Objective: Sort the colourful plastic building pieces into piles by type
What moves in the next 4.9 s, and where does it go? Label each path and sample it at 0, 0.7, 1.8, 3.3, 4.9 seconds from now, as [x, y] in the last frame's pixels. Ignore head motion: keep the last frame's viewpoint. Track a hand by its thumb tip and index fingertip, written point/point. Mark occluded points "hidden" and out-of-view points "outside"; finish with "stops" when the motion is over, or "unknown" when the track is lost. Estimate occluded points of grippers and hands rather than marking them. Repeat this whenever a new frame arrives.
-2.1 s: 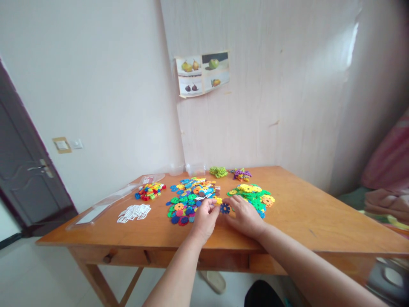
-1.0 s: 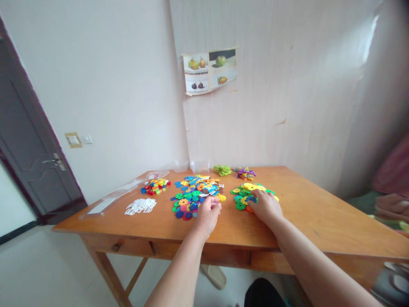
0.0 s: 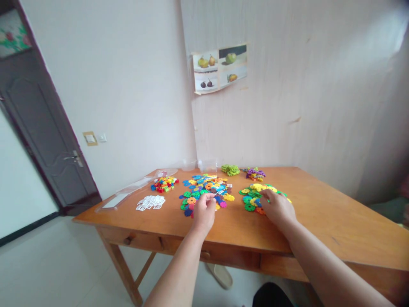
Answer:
orange flower-shaped disc: [192, 200] [192, 199] [236, 209] [256, 201] hidden
left hand: [214, 199]/[214, 197] [192, 202]/[190, 201] [233, 206]/[229, 202] [230, 205]/[229, 203] [187, 201]/[184, 196]
right hand: [263, 198]/[260, 194] [258, 199]/[256, 197] [234, 216]/[232, 206] [257, 200]/[256, 200] [255, 199]/[254, 197]

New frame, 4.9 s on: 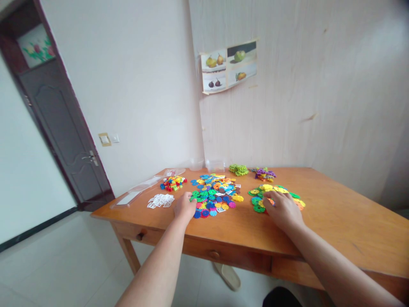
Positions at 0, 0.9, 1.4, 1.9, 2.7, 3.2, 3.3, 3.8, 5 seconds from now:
green flower-shaped disc: [193, 197] [244, 209] [260, 203] [271, 198] hidden hidden hidden hidden hidden
left hand: [196, 200]/[193, 195] [243, 213]/[238, 199] [241, 212]/[236, 199] [239, 208]/[234, 200] [212, 198]/[211, 194] [213, 204]/[206, 197] [215, 206]/[206, 197] [208, 206]/[206, 198] [206, 206]/[203, 199]
right hand: [266, 199]/[264, 198] [245, 215]/[240, 207] [253, 206]/[254, 197] [268, 200]/[273, 194] [268, 197]/[268, 192] [264, 196]/[264, 195] [264, 197]/[263, 195] [256, 201]/[255, 200] [225, 194]/[220, 196]

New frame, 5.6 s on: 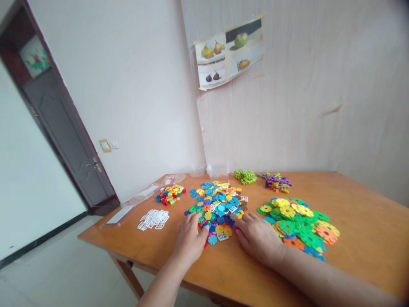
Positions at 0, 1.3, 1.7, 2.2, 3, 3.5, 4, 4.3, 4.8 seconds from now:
white lattice window piece: hidden [208, 204] [206, 197] [189, 192] [156, 212] [157, 214] hidden hidden hidden
left hand: [205, 225]/[203, 214] [211, 204]/[214, 205] [207, 195]/[210, 198] [190, 191]/[191, 188] [154, 209]/[154, 207] [150, 208]/[152, 207] [192, 195]/[195, 193] [213, 211]/[215, 209] [209, 202]/[213, 204]
right hand: [237, 226]/[235, 225] [240, 233]/[231, 231] [240, 233]/[230, 230] stops

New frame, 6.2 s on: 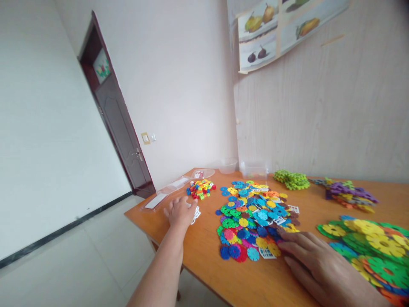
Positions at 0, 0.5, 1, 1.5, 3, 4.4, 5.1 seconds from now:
orange flower-shaped disc: hidden hidden hidden hidden [257, 205] [353, 227] [332, 227]
left hand: [195, 200]/[189, 200] [198, 204]/[191, 204] [199, 203]/[190, 203] [199, 198]/[193, 193] [256, 201]/[257, 199] [248, 198]/[249, 198] [268, 229]/[268, 213]
right hand: [288, 259]/[276, 248] [286, 259]/[277, 249] [288, 259]/[276, 247] [288, 257]/[275, 248] [295, 247]/[277, 232] [341, 228]/[346, 221] [328, 228]/[325, 221]

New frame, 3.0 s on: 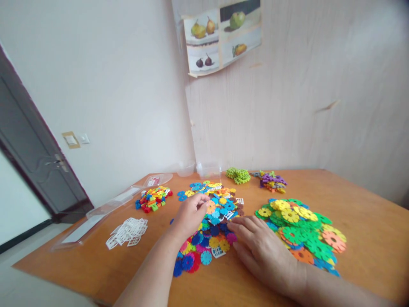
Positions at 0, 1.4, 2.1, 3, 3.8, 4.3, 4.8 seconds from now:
orange flower-shaped disc: [210, 207] [276, 209] [265, 213] hidden hidden hidden hidden
white lattice window piece: hidden hidden hidden [209, 223] [200, 209] [160, 206] [124, 232]
left hand: [208, 204]/[210, 202] [202, 202]/[203, 201] [220, 229]/[221, 213] [209, 213]/[209, 211] [201, 205]/[199, 206] [158, 200]/[159, 202] [122, 224]/[122, 226]
right hand: [240, 241]/[226, 230] [270, 211]/[272, 205] [262, 214]/[260, 209] [255, 221]/[252, 214] [254, 222]/[251, 213] [253, 225]/[248, 215] [251, 227]/[246, 217]

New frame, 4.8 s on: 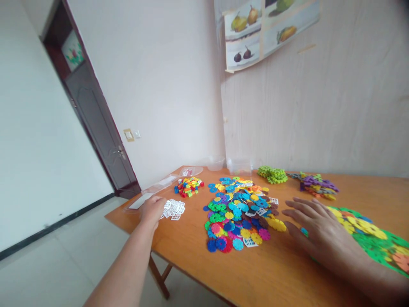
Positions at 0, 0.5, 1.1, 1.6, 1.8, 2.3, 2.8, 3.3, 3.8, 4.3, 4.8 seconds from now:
white lattice window piece: [261, 211] [261, 211] [261, 211] [262, 210] [259, 205] [228, 198] [187, 205] [187, 207] hidden hidden hidden
left hand: [166, 201]/[166, 202] [165, 202]/[166, 202] [230, 202]/[233, 199] [262, 213]/[262, 211] [258, 204]/[259, 208] [224, 196]/[225, 196] [185, 204]/[185, 207] [182, 209]/[188, 210] [205, 203]/[209, 204] [250, 215]/[250, 214] [247, 205]/[249, 210]

